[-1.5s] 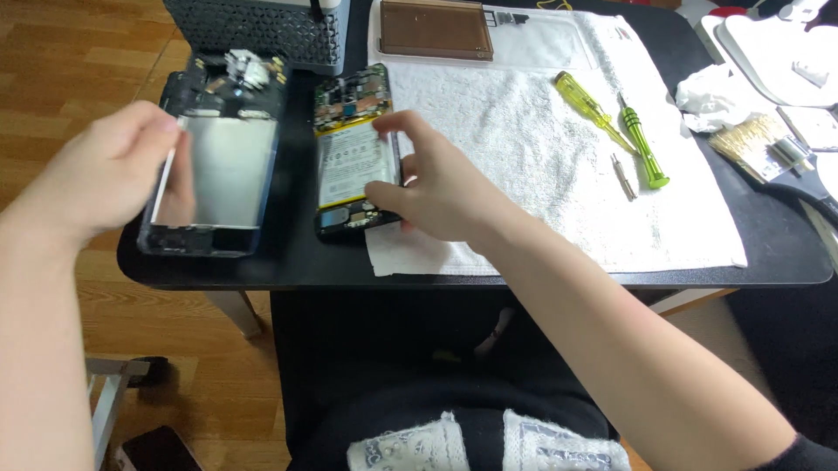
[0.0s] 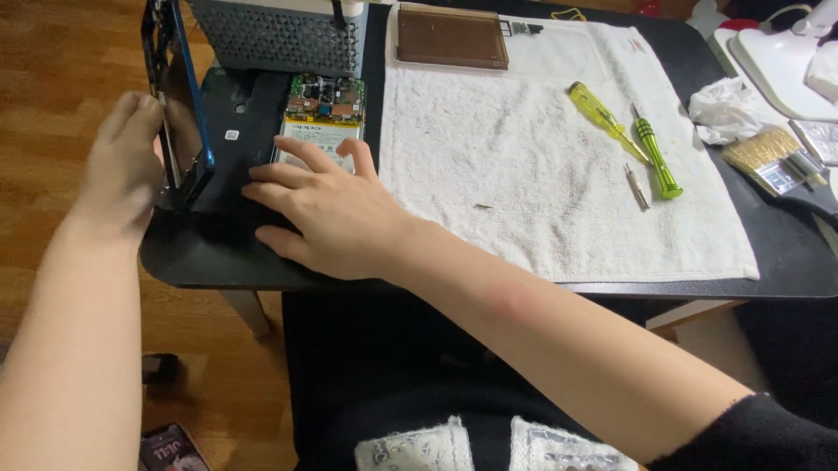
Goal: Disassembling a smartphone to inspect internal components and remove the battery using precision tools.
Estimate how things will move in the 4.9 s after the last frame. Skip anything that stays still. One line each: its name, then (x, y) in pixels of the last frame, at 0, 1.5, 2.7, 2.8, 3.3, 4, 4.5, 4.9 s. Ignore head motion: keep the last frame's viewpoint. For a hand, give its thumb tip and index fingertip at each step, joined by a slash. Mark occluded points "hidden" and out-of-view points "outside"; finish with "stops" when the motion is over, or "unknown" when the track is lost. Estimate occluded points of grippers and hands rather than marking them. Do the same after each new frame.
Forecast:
phone mid-frame with silver plate: (179, 105) (465, 141) stops
small silver metal tool: (636, 187) hidden (588, 92) (579, 101) (565, 107) (563, 108) hidden hidden
left hand: (154, 101)/(155, 121) (476, 81)/(473, 94) (509, 128)/(500, 101) (511, 128)/(499, 103) (505, 131)/(497, 108) (510, 126)/(501, 105) (509, 127)/(502, 103) (521, 122)/(498, 108)
right hand: (256, 236)/(246, 189) (623, 161)/(631, 182) (551, 89)/(558, 121) (544, 95)/(545, 120) (539, 99)/(533, 128) (534, 100)/(535, 131) (535, 99)/(534, 130) (526, 105)/(550, 136)

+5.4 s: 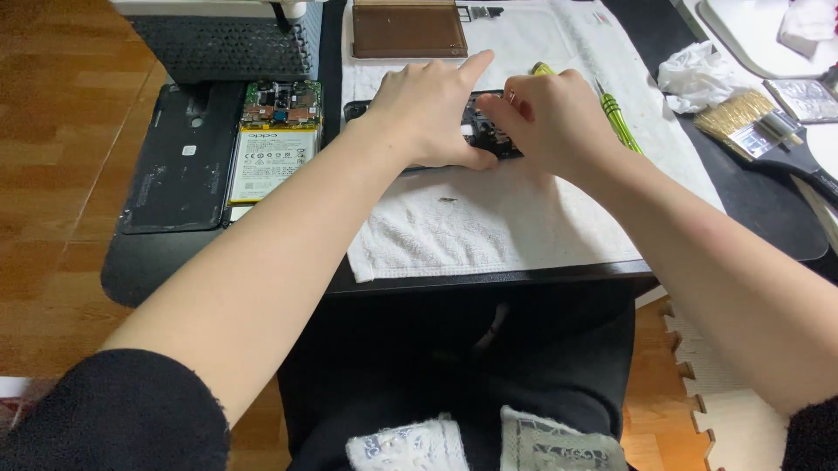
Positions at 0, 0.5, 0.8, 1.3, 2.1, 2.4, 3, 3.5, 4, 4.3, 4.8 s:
phone mid-frame with silver plate: (435, 131) (440, 116) (443, 117) (442, 115) (444, 115) stops
small silver metal tool: hidden hidden hidden hidden (515, 93) (517, 96) (499, 98) (526, 85) (539, 93) (546, 95) (552, 93)
left hand: (489, 165)/(488, 55) (492, 137)/(487, 77) (478, 122)/(478, 80) (491, 123)/(476, 78) (477, 131)/(483, 123) (484, 131)/(490, 134) (488, 129)/(493, 132) (499, 127)/(493, 129) (504, 122)/(508, 105) (488, 115)/(492, 122) (495, 123)/(502, 125)
right hand: (484, 102)/(528, 130) (488, 92)/(542, 116) (491, 91)/(535, 116) (507, 87)/(540, 119) (510, 94)/(531, 117) (527, 102)/(515, 119) (507, 90)/(496, 95) (534, 98)/(522, 85) (550, 104)/(538, 94) (548, 102)/(534, 98) (533, 101)/(545, 92)

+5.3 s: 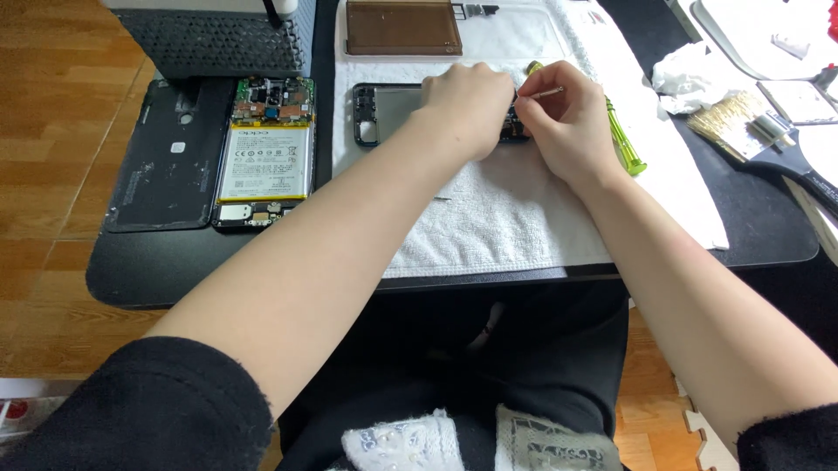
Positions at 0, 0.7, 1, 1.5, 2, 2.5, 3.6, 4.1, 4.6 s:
left hand: (479, 117)/(497, 108) (488, 127)/(503, 113) (492, 131)/(503, 115) (494, 139)/(506, 130) (494, 120)/(488, 100) (458, 119)/(485, 125) (468, 119)/(486, 126) stops
right hand: (523, 103)/(524, 100) (525, 105)/(523, 102) (524, 104)/(524, 103) (528, 104)/(526, 103) (516, 83)/(525, 104) (506, 97)/(510, 109) (507, 87)/(508, 115) (508, 88)/(506, 111) (502, 92)/(509, 115)

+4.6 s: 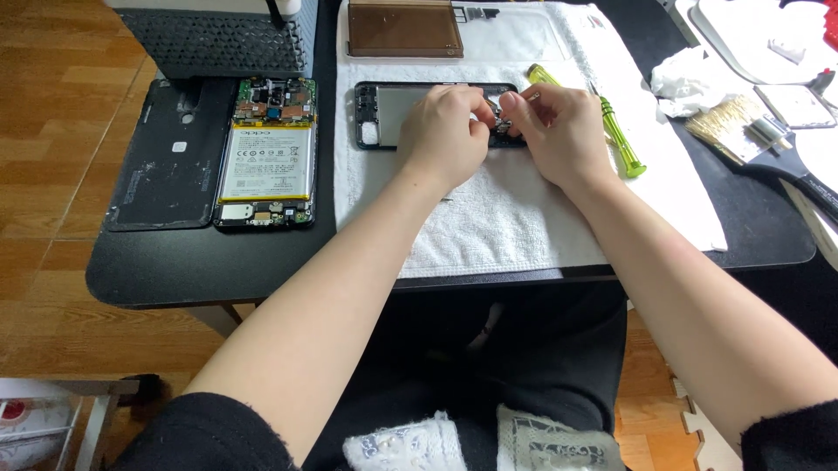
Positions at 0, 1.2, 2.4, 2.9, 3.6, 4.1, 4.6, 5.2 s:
small silver metal tool: (530, 101) (532, 97) (511, 89) (504, 90) (506, 97) (508, 101) (494, 105) (492, 101)
left hand: (467, 124)/(487, 129) (474, 125)/(490, 127) (471, 128)/(488, 127) (488, 129)/(485, 133) (497, 125)/(494, 123) (491, 128)/(489, 136) (475, 125)/(486, 123) (478, 125)/(489, 126)
right hand: (503, 96)/(509, 119) (506, 91)/(513, 124) (492, 91)/(538, 119) (504, 89)/(540, 123) (486, 106)/(522, 137) (502, 101)/(513, 114) (503, 99)/(496, 99) (499, 93)/(490, 93)

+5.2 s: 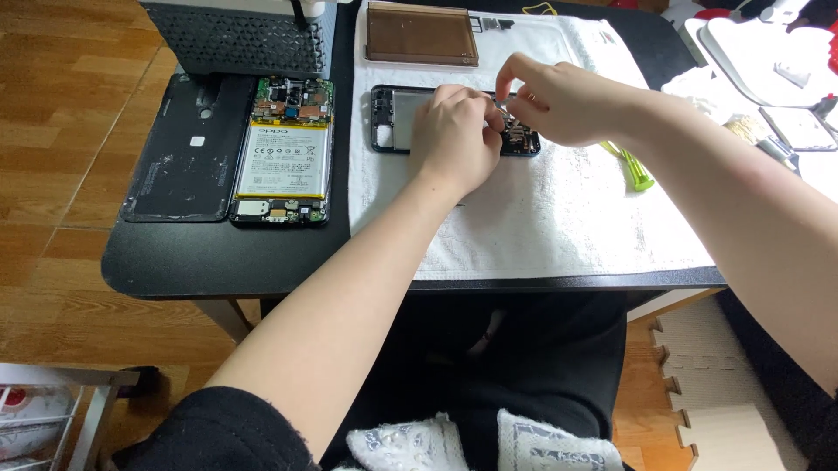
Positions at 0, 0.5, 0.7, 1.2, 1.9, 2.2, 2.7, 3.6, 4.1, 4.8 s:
small silver metal tool: (504, 109) (508, 107) (509, 108) (566, 121) (570, 122) (568, 121) (564, 121) (562, 122) (558, 117) (551, 112)
left hand: (488, 132)/(499, 133) (504, 133)/(502, 140) (506, 129)/(497, 132) (497, 127)/(511, 116) (414, 35)/(431, 31) (377, 44)/(393, 17) (361, 53)/(379, 31) (367, 75)/(381, 16) (492, 109)/(499, 76) (485, 115)/(510, 80)
right hand: (511, 101)/(502, 101) (521, 115)/(505, 101) (524, 113)/(506, 96) (562, 123)/(568, 97) (549, 121)/(558, 105) (548, 122)/(556, 105) (548, 120)/(550, 109) (546, 122)/(543, 115) (553, 105)/(544, 118) (552, 105)/(547, 123)

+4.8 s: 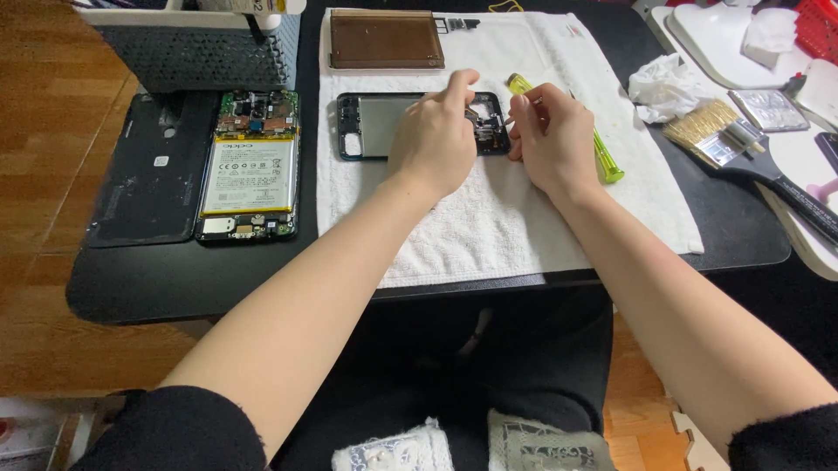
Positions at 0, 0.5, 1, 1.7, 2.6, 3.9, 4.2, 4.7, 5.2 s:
small silver metal tool: (519, 107) (528, 104) (527, 103) hidden (523, 94) (524, 96) (522, 96) (515, 90) hidden
left hand: (454, 115)/(476, 78) (462, 122)/(485, 134) (466, 126)/(481, 140) (470, 131)/(482, 141) (463, 130)/(481, 141) (460, 128)/(479, 142) (458, 130)/(477, 144) (456, 132)/(467, 153) (458, 133)/(472, 148)
right hand: (519, 101)/(515, 118) (516, 96)/(512, 119) (512, 96)/(508, 119) (502, 102)/(537, 121) (508, 105)/(523, 117) (510, 102)/(525, 118) (510, 101)/(526, 117) (503, 98)/(520, 112) (507, 105)/(531, 127)

